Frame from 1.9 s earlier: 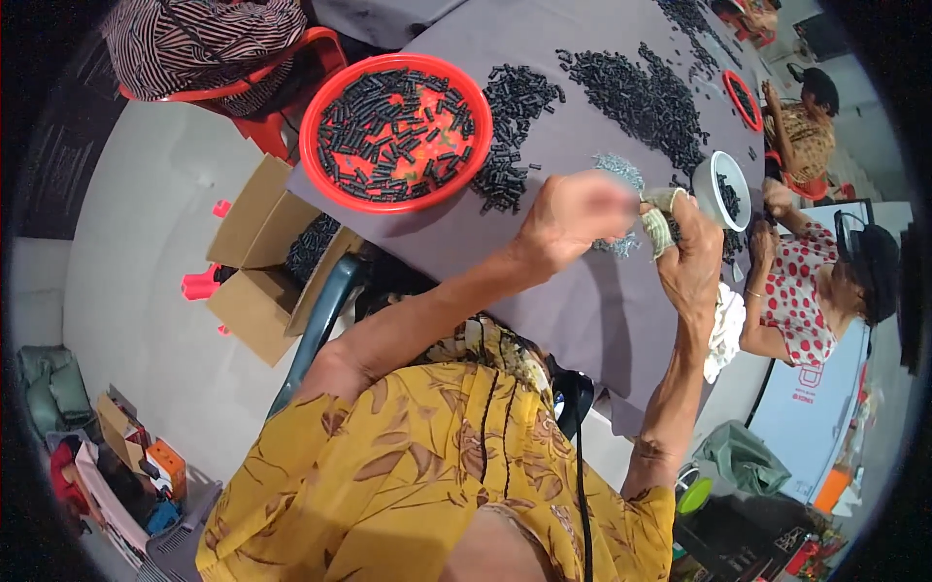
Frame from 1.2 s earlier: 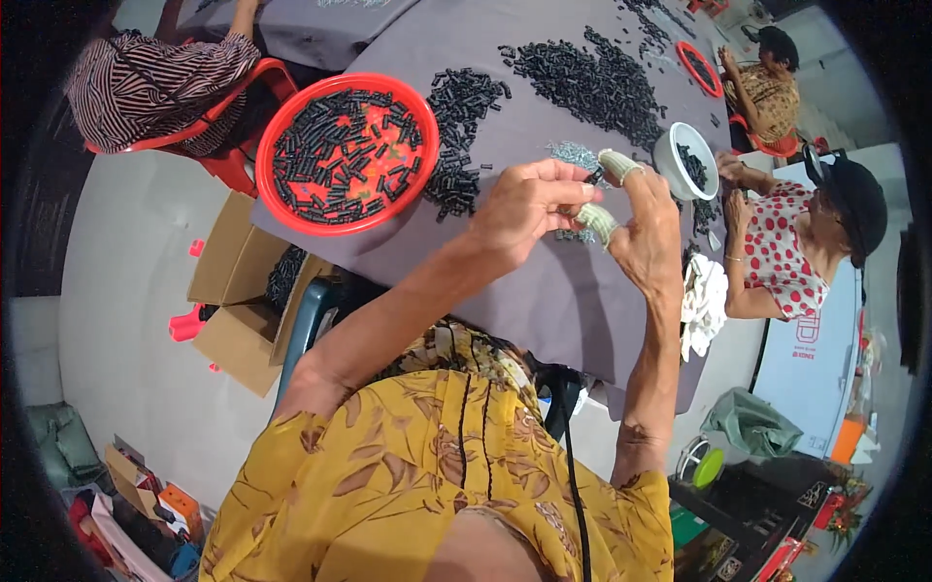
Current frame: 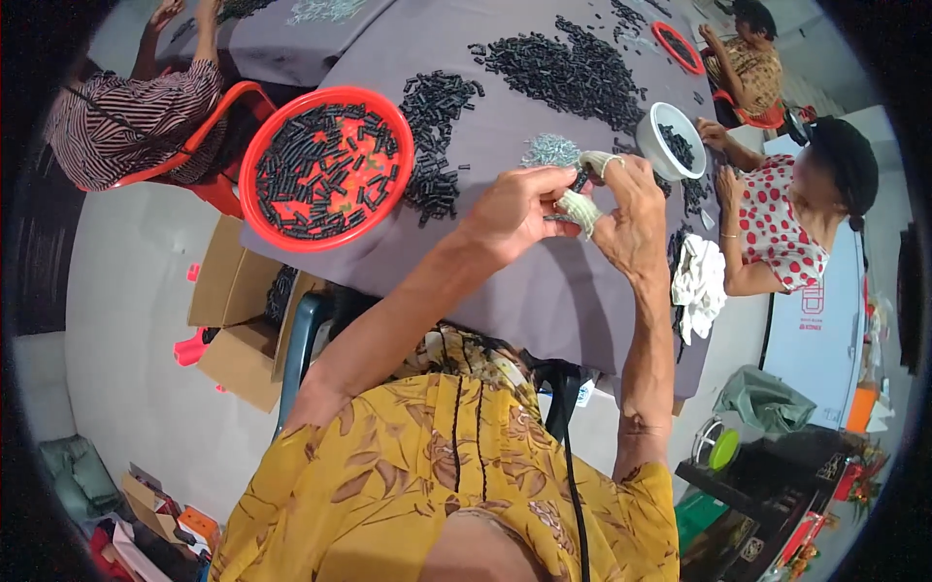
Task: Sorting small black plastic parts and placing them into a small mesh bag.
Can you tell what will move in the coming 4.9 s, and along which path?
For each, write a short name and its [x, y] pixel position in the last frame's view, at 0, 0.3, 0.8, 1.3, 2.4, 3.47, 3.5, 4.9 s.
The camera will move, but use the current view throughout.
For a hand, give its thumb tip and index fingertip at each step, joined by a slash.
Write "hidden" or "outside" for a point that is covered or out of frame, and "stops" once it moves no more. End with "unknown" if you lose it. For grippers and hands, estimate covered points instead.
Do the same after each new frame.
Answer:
black plastic tube piece: [578, 182] [581, 183] [581, 189] [594, 196] [586, 203] hidden hidden hidden
short black plastic piece: [465, 167] [465, 167] [465, 167] [465, 167] [465, 167] [465, 167] [465, 167] [486, 157]
left hand: [565, 168]/[585, 175] [567, 173]/[584, 181] [567, 178]/[584, 182] [579, 196]/[588, 202] [581, 204]/[579, 213] [378, 161]/[375, 154] [372, 163]/[370, 156] [480, 163]/[478, 155]
right hand: [582, 197]/[594, 170] [578, 202]/[589, 170] [570, 206]/[589, 173] [579, 211]/[597, 195] [573, 215]/[593, 211] [592, 223]/[599, 207] [591, 226]/[598, 211] [556, 202]/[551, 187]

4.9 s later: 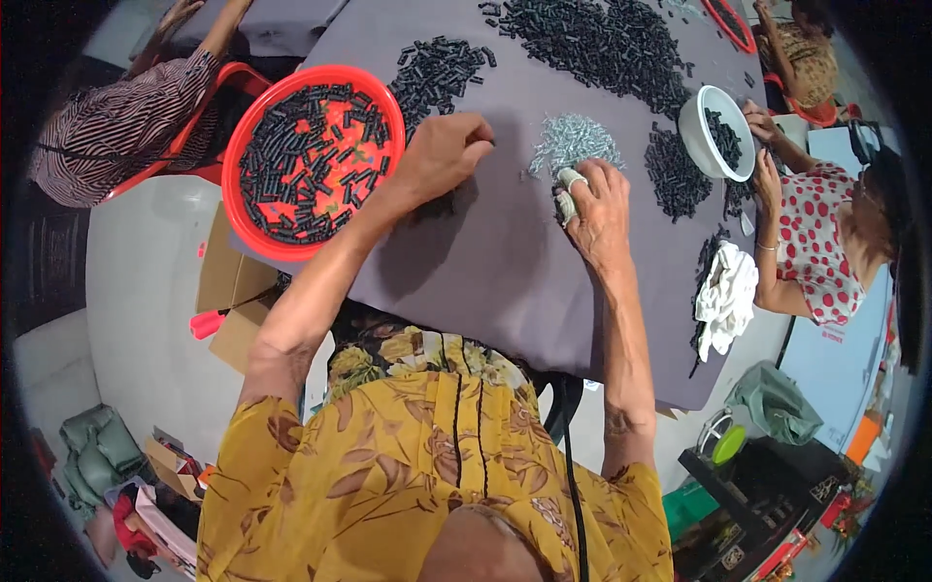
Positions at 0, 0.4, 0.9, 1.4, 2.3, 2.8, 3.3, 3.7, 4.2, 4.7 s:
short black plastic piece: [492, 143] [549, 166] [535, 196] [513, 194] [513, 194] hidden hidden hidden hidden hidden
black plastic tube piece: hidden hidden hidden [476, 82] [510, 134] [537, 168] [561, 188] [574, 221] [570, 233] [563, 240]
left hand: [485, 149]/[484, 139] [546, 171]/[548, 164] [529, 193]/[534, 184] [471, 83]/[472, 76] [505, 136]/[504, 125] [533, 181]/[543, 159] [553, 203]/[567, 178] [566, 243]/[581, 205] [566, 255]/[580, 210] [569, 250]/[570, 207]
right hand: [575, 195]/[570, 179] [586, 192]/[583, 172] [546, 204]/[541, 183] [525, 209]/[532, 203] [610, 240]/[611, 225] [572, 220]/[566, 212] [587, 211]/[588, 199] [596, 238]/[607, 215] [590, 252]/[596, 217] [582, 243]/[586, 197]

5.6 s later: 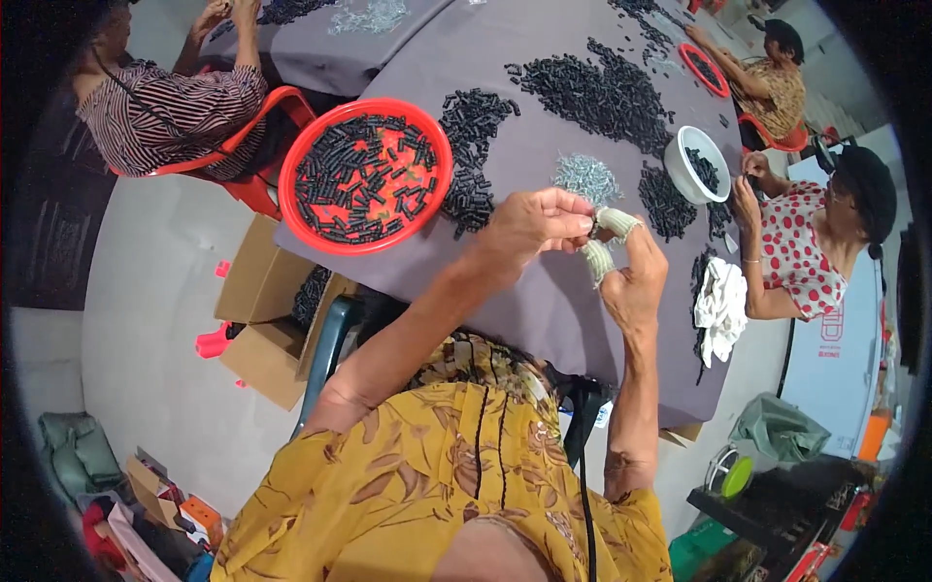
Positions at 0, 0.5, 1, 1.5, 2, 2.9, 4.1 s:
black plastic tube piece: [594, 223] [574, 213] [536, 186] [535, 183] [553, 194] [520, 168] [550, 181]
left hand: [584, 226]/[591, 214] [570, 218]/[576, 223] [532, 191]/[535, 192] [530, 186]/[536, 188] [548, 203]/[554, 197] [517, 175]/[520, 172] [551, 195]/[553, 183]
right hand: [597, 248]/[601, 219] [592, 251]/[601, 218] [570, 282]/[573, 275] [569, 268]/[572, 256] [579, 246]/[577, 238] [560, 223]/[554, 214] [572, 199]/[568, 185]

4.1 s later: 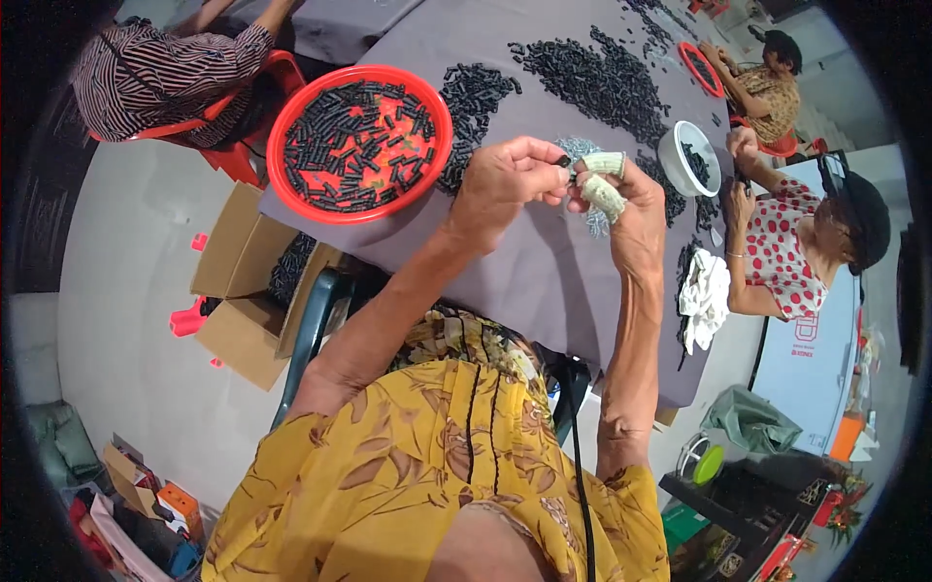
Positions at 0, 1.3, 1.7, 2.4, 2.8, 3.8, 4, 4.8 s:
black plastic tube piece: [562, 160] [595, 184] [596, 186] [596, 175] [597, 176] [590, 185] [590, 190] hidden
left hand: [564, 174]/[563, 162] [588, 197]/[591, 182] [588, 199]/[594, 185] [592, 183]/[595, 178] [589, 180]/[594, 178] [579, 178]/[589, 183] [578, 179]/[592, 187] [588, 204]/[587, 204]
right hand: [583, 180]/[580, 166] [614, 187]/[610, 178] [609, 194]/[610, 182] [606, 198]/[617, 161] [599, 201]/[613, 167] [578, 199]/[606, 186] [580, 203]/[603, 200] [580, 212]/[600, 207]

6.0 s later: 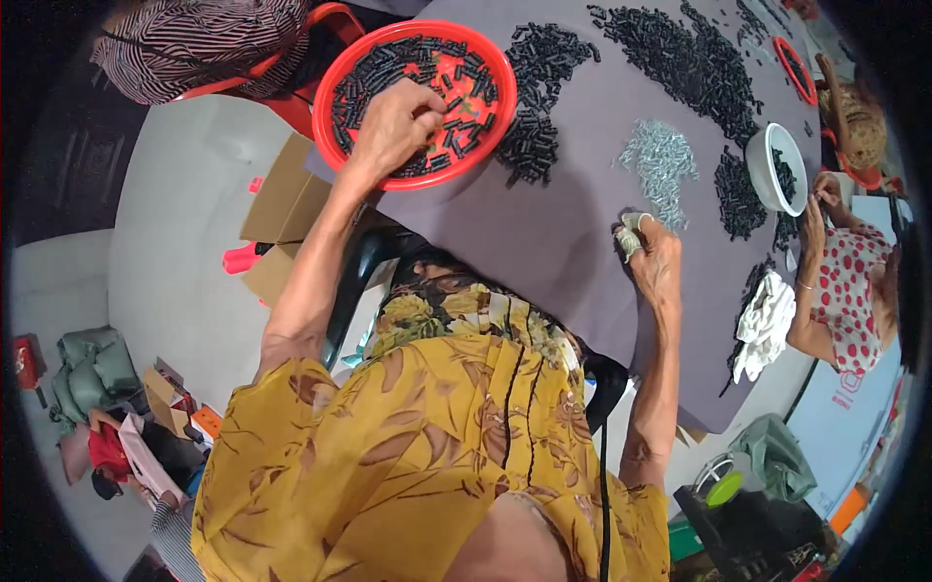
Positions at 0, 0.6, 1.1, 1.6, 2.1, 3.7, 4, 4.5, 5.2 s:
black plastic tube piece: hidden hidden hidden hidden hidden hidden [605, 155] [643, 168] [646, 167]
left hand: [436, 115]/[437, 105] [438, 139]/[444, 127] [525, 155]/[531, 143] [525, 202]/[531, 177] [545, 181]/[548, 164] [551, 158]/[545, 148] [596, 167]/[598, 163] [631, 175]/[648, 164] [637, 152]/[643, 153]
right hand: [628, 235]/[632, 227] [631, 236]/[637, 231] [640, 221]/[642, 209] [565, 199]/[560, 179] [623, 214]/[623, 204] [650, 238]/[651, 226] [644, 220]/[645, 209] [665, 211]/[666, 201] [661, 192]/[665, 172]

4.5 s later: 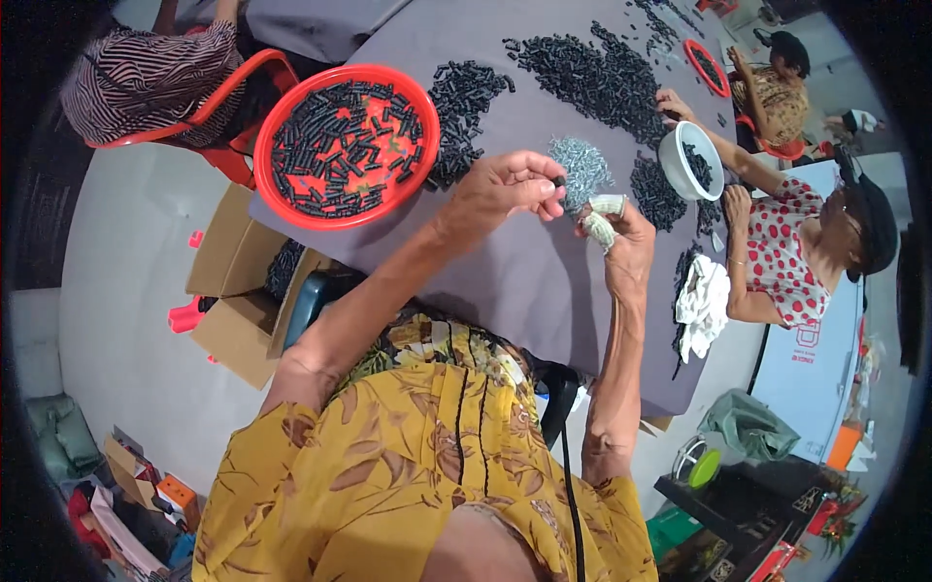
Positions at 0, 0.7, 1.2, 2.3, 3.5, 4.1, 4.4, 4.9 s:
black plastic tube piece: [559, 182] [562, 181] [566, 187] [566, 203] [517, 152] [553, 160] [545, 159] [568, 174]
short black plastic piece: [522, 174] [522, 174] [522, 174] [522, 174] hidden [572, 167] [566, 169] [581, 182]
left hand: [549, 189]/[563, 177] [553, 169]/[558, 169] [552, 182]/[559, 178] [552, 197]/[560, 193] [505, 149]/[514, 156] [536, 161]/[549, 157] [532, 162]/[543, 157] [567, 190]/[566, 175]
right hand: [585, 218]/[584, 209] [579, 201]/[580, 182] [582, 203]/[582, 180] [583, 208]/[585, 192] [527, 179]/[525, 174] [581, 166]/[575, 146] [575, 167]/[567, 146] [587, 178]/[579, 160]

